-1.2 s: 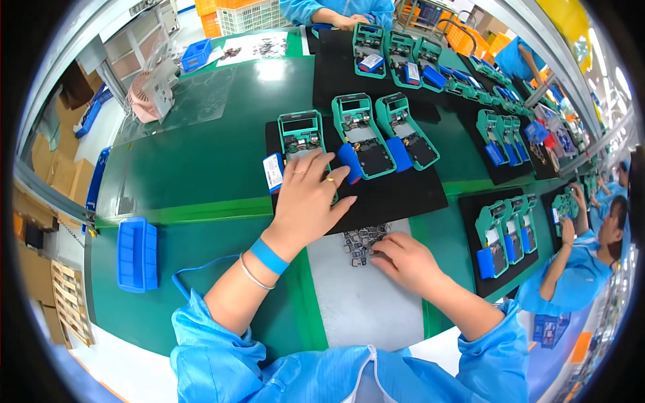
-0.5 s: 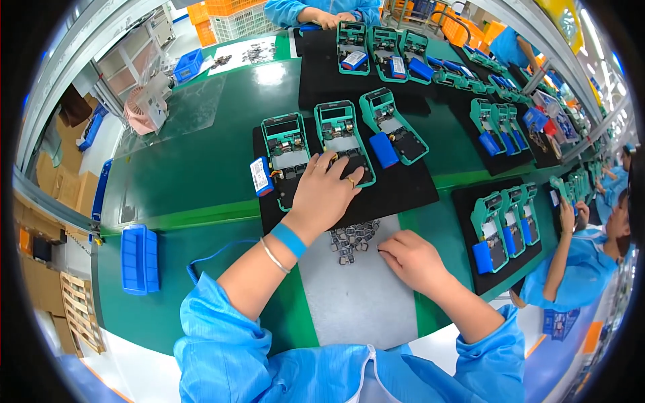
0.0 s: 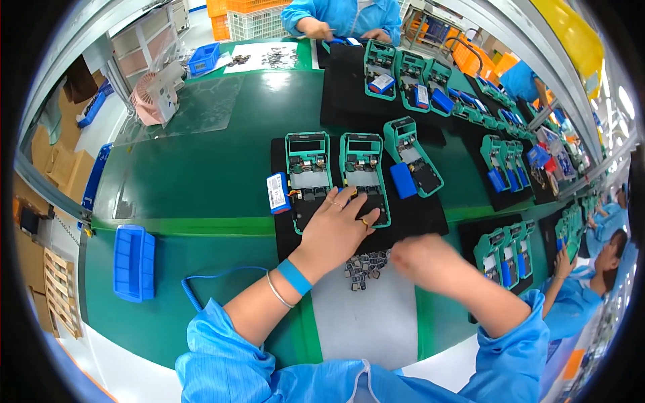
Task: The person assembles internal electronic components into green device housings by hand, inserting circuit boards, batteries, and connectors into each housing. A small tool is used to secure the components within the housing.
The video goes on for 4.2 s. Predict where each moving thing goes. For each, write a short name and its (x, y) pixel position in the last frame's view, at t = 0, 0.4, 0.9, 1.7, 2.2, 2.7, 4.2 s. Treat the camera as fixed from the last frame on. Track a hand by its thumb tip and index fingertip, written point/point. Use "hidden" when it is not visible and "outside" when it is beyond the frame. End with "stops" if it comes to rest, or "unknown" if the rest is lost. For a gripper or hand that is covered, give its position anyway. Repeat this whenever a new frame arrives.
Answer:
green device housing: (412, 156) (412, 156) (412, 156) (412, 156) (413, 160) (429, 179) (418, 173)
small black connector piece: (379, 221) (360, 175) (355, 174) hidden hidden hidden hidden
right hand: (398, 261)/(399, 259) (368, 178)/(367, 177) (367, 183)/(365, 178) (385, 165)/(388, 153) (417, 203)/(429, 177) (387, 289)/(392, 282) (417, 283)/(416, 279)

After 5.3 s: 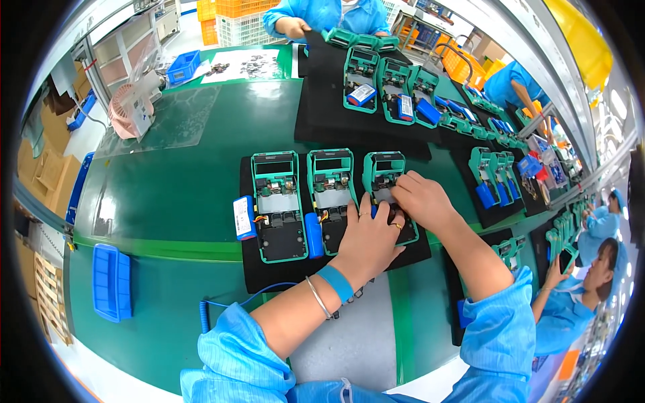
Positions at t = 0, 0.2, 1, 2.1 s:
blue battery pack: (375, 211) (376, 210) (376, 215) (377, 228)
left hand: (397, 246)/(399, 212) (400, 246)/(400, 211) (398, 250)/(400, 218) (279, 245)/(272, 219)
right hand: (402, 203)/(402, 199) (403, 201)/(403, 197) (403, 208)/(402, 202) (446, 246)/(448, 234)

